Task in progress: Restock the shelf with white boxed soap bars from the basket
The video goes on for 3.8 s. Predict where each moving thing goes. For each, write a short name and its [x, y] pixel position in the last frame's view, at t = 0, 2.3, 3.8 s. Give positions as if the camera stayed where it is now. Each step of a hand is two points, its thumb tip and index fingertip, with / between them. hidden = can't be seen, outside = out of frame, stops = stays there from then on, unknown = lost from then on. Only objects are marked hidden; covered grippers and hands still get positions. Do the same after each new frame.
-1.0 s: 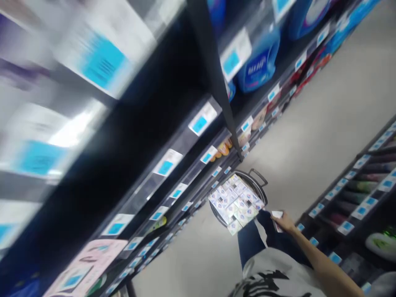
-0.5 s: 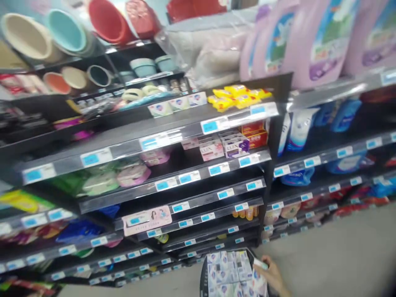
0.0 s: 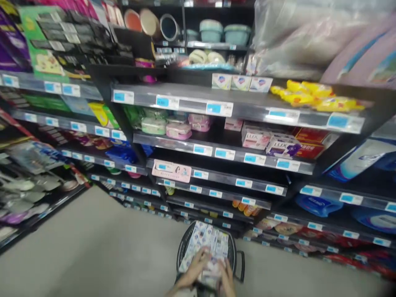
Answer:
white soap box with pink accents: [212, 269] [187, 274] [225, 262]
right hand: [215, 258]/[215, 247] [186, 280]/[184, 260] unknown

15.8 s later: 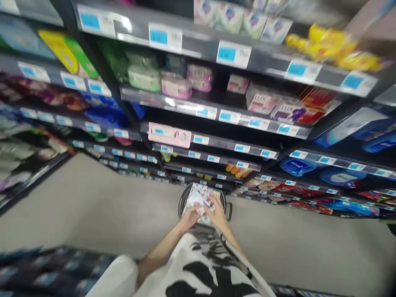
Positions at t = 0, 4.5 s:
white boxed soap bar: [205, 206] [287, 11]
right hand: [206, 208]/[206, 199] [288, 22]/[297, 9]

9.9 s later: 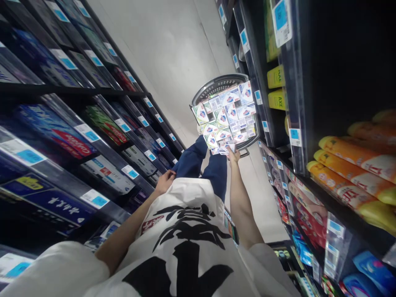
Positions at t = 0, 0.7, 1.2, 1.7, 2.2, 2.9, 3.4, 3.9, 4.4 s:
white soap box with blue print: [227, 148] [243, 172] [267, 205] [256, 238] hidden [290, 291] [289, 291] outside outside
left hand: [173, 175]/[175, 175] [203, 169]/[207, 166] [249, 200]/[276, 195] unknown
right hand: [227, 148]/[231, 150] [244, 173]/[247, 172] [278, 216]/[272, 197] [310, 266]/[286, 229] [296, 240]/[285, 212] outside/[301, 251] outside/[289, 267] unknown

